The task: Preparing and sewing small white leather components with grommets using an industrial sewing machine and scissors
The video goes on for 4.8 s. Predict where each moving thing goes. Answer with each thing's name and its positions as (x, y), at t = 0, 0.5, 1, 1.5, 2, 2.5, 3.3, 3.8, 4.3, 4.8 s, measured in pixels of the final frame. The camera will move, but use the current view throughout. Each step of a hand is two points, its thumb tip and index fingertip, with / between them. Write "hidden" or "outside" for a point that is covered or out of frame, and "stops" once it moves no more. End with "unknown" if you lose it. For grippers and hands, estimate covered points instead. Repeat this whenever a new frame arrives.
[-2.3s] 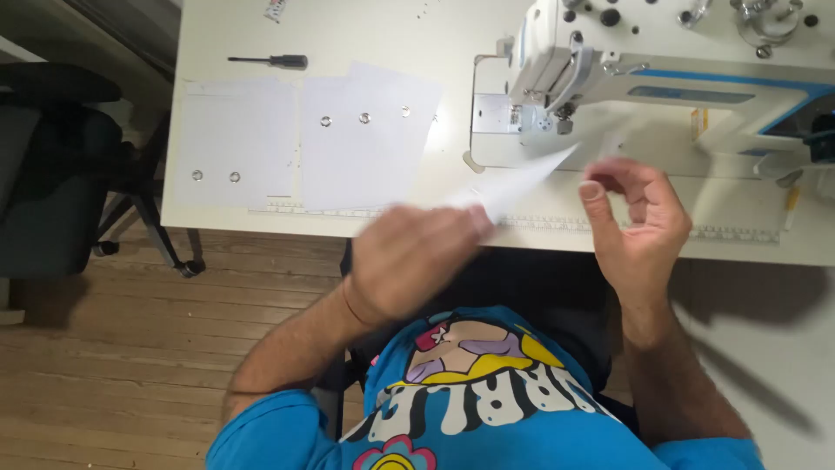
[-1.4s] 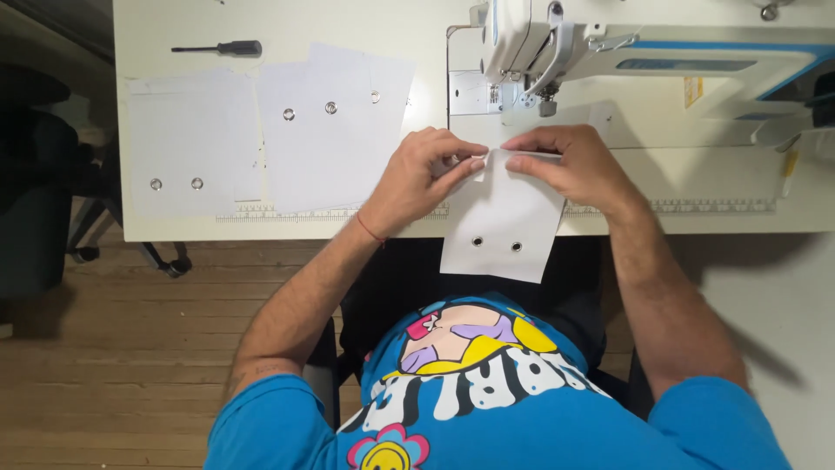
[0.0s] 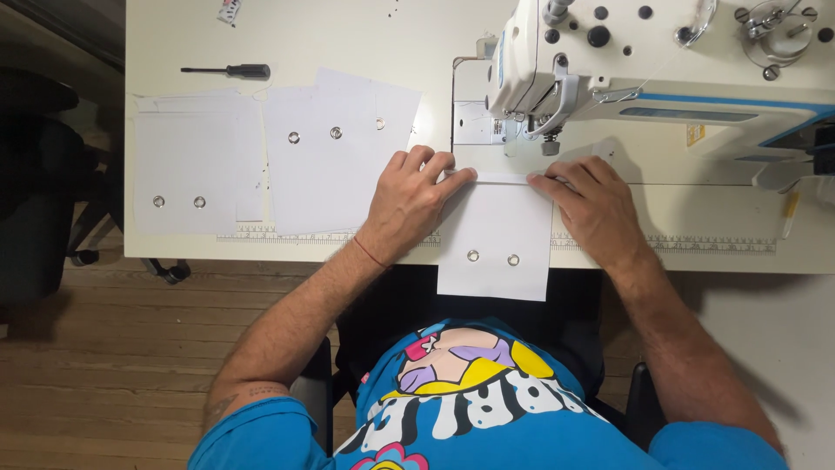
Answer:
white leather piece with two grommets: (494, 236) (490, 237) (472, 245) (440, 221) (442, 197) (441, 179) stops
left hand: (457, 182)/(467, 176) (460, 195)/(463, 177) (491, 240)/(485, 175) (508, 214)/(497, 170) (506, 192)/(503, 152) (507, 177)/(503, 135) (499, 175)/(503, 138) (498, 178)/(501, 140) (497, 190)/(503, 159) (495, 194)/(501, 156)
right hand: (552, 184)/(535, 180) (545, 195)/(536, 186) (542, 262)/(534, 235) (497, 297)/(498, 252) (488, 280)/(493, 232) (488, 264)/(496, 220) (486, 266)/(497, 224) (482, 269)/(495, 225) (479, 268)/(495, 224) (674, 215)/(732, 188)

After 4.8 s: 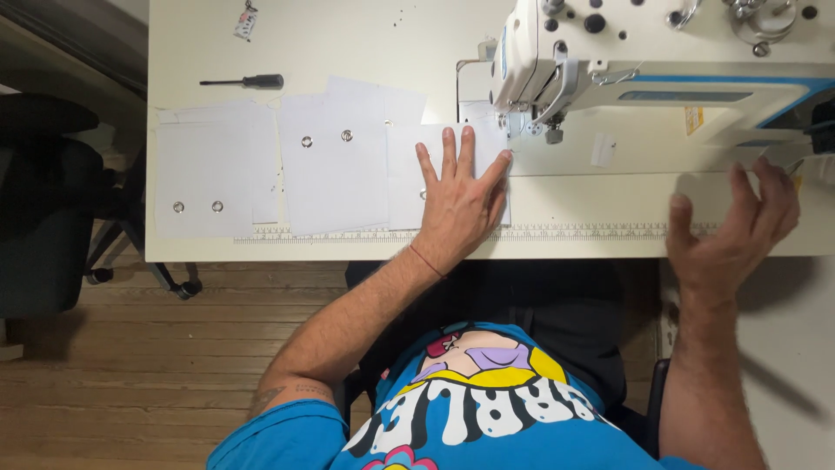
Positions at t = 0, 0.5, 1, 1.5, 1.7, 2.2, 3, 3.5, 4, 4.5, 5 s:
white leather piece with two grommets: (449, 176) (447, 176) (446, 176) (446, 174) (446, 175) (445, 171) (449, 168) (444, 157) (442, 146) stops
left hand: (503, 189)/(507, 153) (501, 185)/(507, 154) (501, 189)/(505, 156) (500, 185)/(504, 152) (502, 183)/(505, 153) (500, 182)/(505, 149) (504, 174)/(477, 128) (500, 164)/(475, 116) (499, 153)/(474, 104) (496, 152)/(474, 101) (502, 163)/(473, 101)
right hand: (679, 199)/(734, 171) (691, 195)/(732, 169) (692, 198)/(735, 171) (689, 199)/(736, 168) (691, 199)/(735, 170) (694, 193)/(713, 178) (680, 192)/(719, 175) (678, 191)/(725, 169) (678, 190)/(722, 169) (483, 237)/(497, 185) (485, 239)/(499, 192)

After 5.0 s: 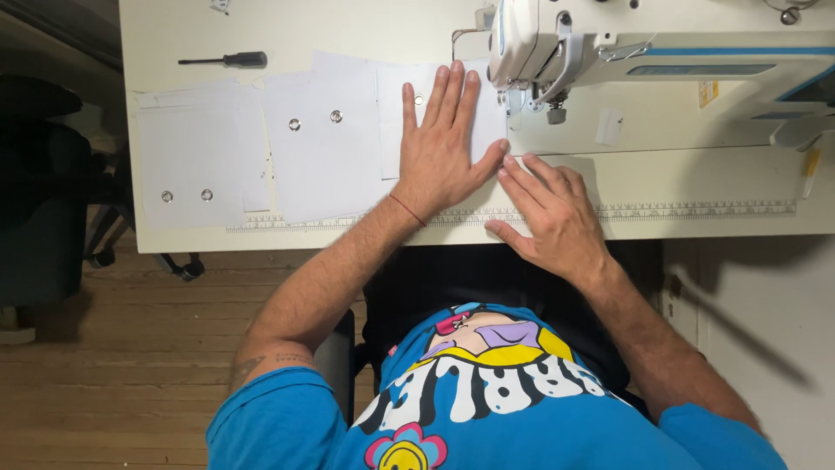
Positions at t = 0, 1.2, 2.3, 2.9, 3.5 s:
white leather piece with two grommets: (441, 120) (443, 103) (443, 72) (441, 59) (438, 46)
left hand: (504, 140)/(473, 72) (505, 130)/(473, 55) (502, 108)/(490, 49) (508, 140)/(491, 29) (509, 132)/(491, 13)
right hand: (487, 222)/(502, 172) (720, 167)/(787, 135) (717, 169)/(788, 134) (717, 168)/(784, 134) (718, 169)/(780, 136)

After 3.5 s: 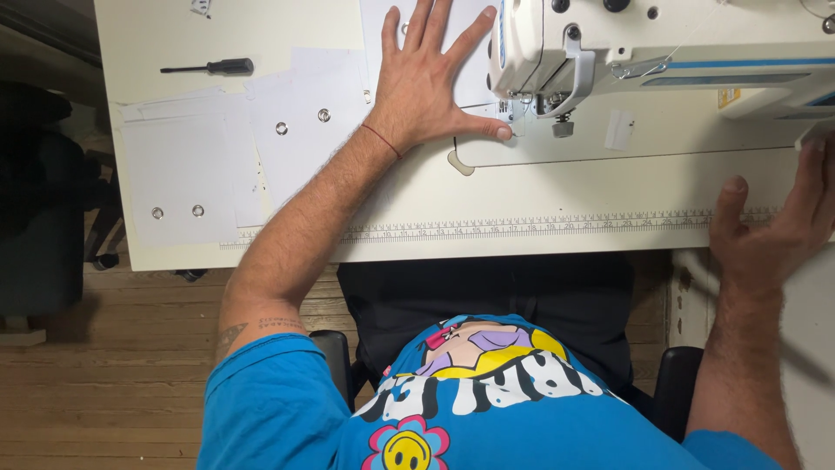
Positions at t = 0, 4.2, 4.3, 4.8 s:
white leather piece with two grommets: (433, 47) (396, 178) (402, 182) (410, 183)
black-handled scissors: hidden hidden (652, 263) (492, 190)
left hand: (513, 139)/(490, 9) (426, 110)/(420, 111) (425, 111)/(420, 114) (433, 116)/(422, 122)

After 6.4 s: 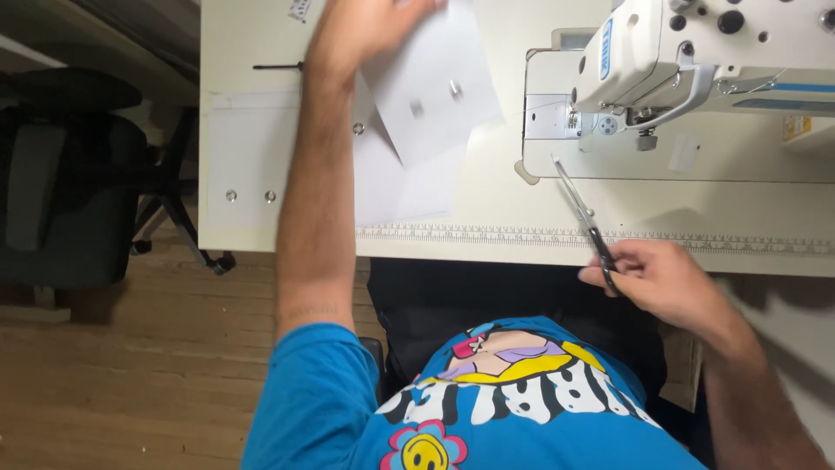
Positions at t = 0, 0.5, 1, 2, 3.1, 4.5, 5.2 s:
white leather piece with two grommets: (428, 81) (433, 64) (439, 44) stops
white leather piece with two grommets: (381, 167) (381, 167) (385, 220) (547, 263) (548, 250) (544, 186) (538, 164)
black-handled scissors: (594, 232) (683, 218) (701, 219) (742, 224) stops
right hand: (586, 274)/(590, 269) (707, 246)/(718, 237) unknown

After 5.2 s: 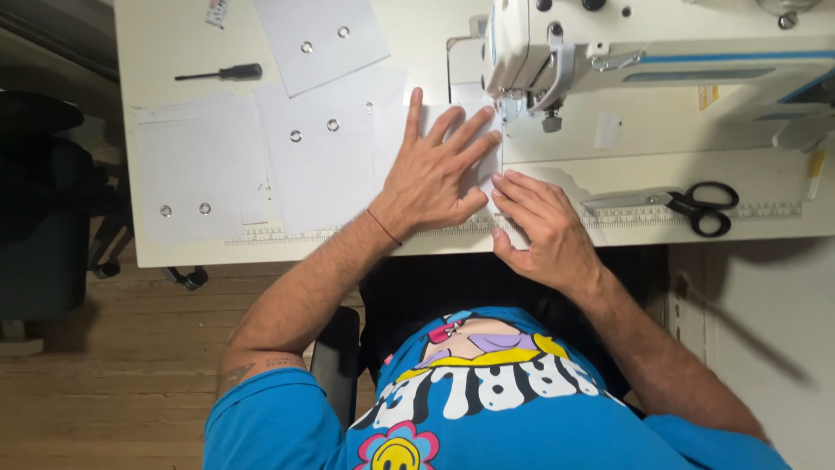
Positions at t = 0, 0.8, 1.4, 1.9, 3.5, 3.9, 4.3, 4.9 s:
white leather piece with two grommets: (438, 162) (439, 166) (442, 159) (443, 152) (436, 111) (433, 99) stops
left hand: (480, 186)/(498, 137) (508, 187)/(499, 133) (511, 188)/(501, 132) (512, 181)/(500, 125) (508, 144)/(478, 60) (506, 133)/(476, 49) (502, 162)/(490, 68) (498, 170)/(485, 74)
right hand: (493, 230)/(491, 196) (495, 253)/(510, 213) (746, 189)/(788, 145) (755, 180)/(783, 144) (742, 176)/(783, 143) (695, 186)/(742, 155) (500, 165)/(502, 139) (501, 194)/(492, 147)

